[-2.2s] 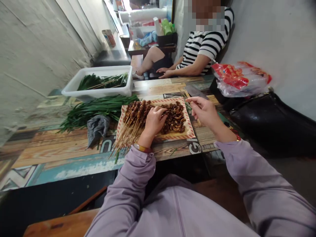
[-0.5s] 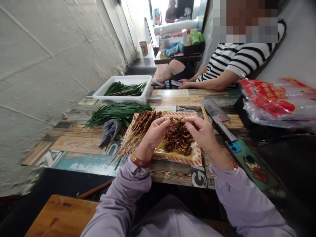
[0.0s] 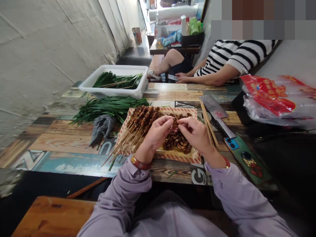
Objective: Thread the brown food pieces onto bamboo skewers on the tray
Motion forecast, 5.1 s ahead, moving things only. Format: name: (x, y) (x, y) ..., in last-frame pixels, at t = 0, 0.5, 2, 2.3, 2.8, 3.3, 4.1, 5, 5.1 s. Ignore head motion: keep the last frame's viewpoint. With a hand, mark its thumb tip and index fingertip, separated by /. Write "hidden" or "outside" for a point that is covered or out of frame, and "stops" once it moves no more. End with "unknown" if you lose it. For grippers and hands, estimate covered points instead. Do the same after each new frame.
bamboo skewer: (180, 122) (181, 122) (176, 123) (177, 122) (176, 123) (172, 124) stops
brown food piece: (175, 121) (176, 122) (170, 120) (170, 119) (170, 121) (159, 117) (160, 117) (162, 118) (163, 118)
left hand: (174, 120)/(174, 120) (175, 126)/(175, 121) (169, 121)/(167, 116) (168, 119)/(169, 116) (167, 120)/(165, 116) (157, 115)/(155, 114) (158, 115)/(156, 116) (161, 115)/(158, 115) (162, 116)/(159, 116)
right hand: (180, 125)/(177, 124) (181, 126)/(178, 125) (179, 129)/(171, 123) (180, 127)/(174, 121) (179, 129)/(172, 123) (179, 131)/(170, 126) stops

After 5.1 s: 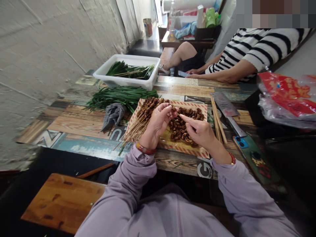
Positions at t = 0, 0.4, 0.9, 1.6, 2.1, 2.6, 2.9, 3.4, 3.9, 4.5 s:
brown food piece: (174, 109) (176, 111) stops
left hand: (174, 106)/(170, 107) (175, 108)/(170, 106) (178, 110)/(172, 107) (175, 107)/(177, 106) stops

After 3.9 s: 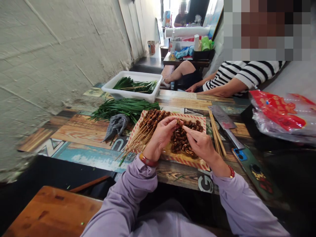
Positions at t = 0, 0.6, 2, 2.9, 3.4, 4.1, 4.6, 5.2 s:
bamboo skewer: (184, 128) (184, 129) (182, 130) (185, 131) (192, 126) (191, 127) (187, 129) (186, 130)
brown food piece: (180, 123) (180, 123) (178, 121) (183, 125) (190, 121) (187, 123) (184, 125) (183, 127)
left hand: (178, 121)/(177, 120) (178, 121)/(178, 120) (175, 118)/(178, 117) (184, 123)/(186, 123) (176, 120)/(176, 118) (182, 128)/(182, 130) (175, 117)/(173, 118) (176, 120)/(177, 118)
right hand: (189, 135)/(180, 127) (189, 134)/(182, 130) (185, 134)/(181, 134) (186, 133)/(183, 134) (194, 128)/(192, 129) (194, 128)/(190, 129) (191, 131)/(188, 132) (188, 133)/(186, 134)

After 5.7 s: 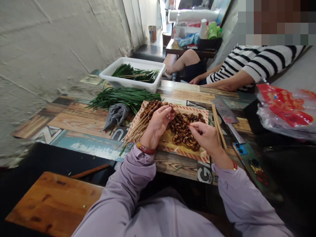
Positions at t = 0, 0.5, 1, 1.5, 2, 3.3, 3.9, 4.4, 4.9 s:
brown food piece: (172, 110) (173, 110) (172, 110) (173, 110) (174, 110) (176, 113) (177, 115) stops
left hand: (173, 108)/(172, 108) (174, 107)/(171, 109) (172, 107)/(171, 109) (173, 107)/(171, 109) (175, 108)/(171, 109) (177, 110)/(173, 109) (179, 112)/(175, 111) (179, 110)/(180, 110) (180, 111)/(181, 111)

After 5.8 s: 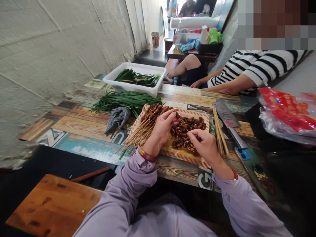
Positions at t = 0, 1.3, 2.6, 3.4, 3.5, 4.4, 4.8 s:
bamboo skewer: (186, 130) (189, 130) (186, 131) (198, 117) stops
brown food piece: (185, 129) hidden hidden (198, 119) stops
brown food piece: (177, 118) (188, 124) (181, 119) (195, 109) stops
left hand: (177, 112)/(178, 111) (188, 121)/(190, 121) (181, 116)/(183, 116) (183, 121)/(184, 119) (182, 123)/(184, 122) (180, 130)/(181, 129) (181, 129)/(185, 125)
right hand: (190, 134)/(188, 137) (191, 131)/(188, 135) (189, 133)/(186, 137) (202, 126)/(198, 128) stops

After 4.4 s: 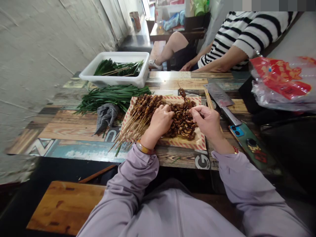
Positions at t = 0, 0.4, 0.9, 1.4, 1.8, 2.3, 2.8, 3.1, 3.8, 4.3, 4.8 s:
bamboo skewer: (187, 101) (187, 103) (178, 113) (179, 113) (179, 115) (176, 116) stops
brown food piece: (188, 103) (187, 103) (178, 114) (179, 113) (179, 115) (177, 117) stops
brown food piece: (182, 93) (183, 93) (172, 106) (173, 106) (172, 108) (169, 111) stops
brown food piece: hidden (172, 113) (167, 108) (166, 104) (165, 103) (158, 103) (155, 102) (156, 102) stops
left hand: (172, 119)/(173, 118) (173, 118)/(176, 113) (172, 109)/(170, 104) (168, 106)/(168, 101) (167, 106)/(165, 101) (158, 100)/(154, 101) (155, 98)/(152, 101) (156, 99)/(152, 101) stops
right hand: (192, 111)/(190, 114) (192, 112)/(189, 114) (186, 118)/(183, 121) (186, 118)/(184, 120) (185, 119)/(182, 121) (184, 124)/(182, 123) stops

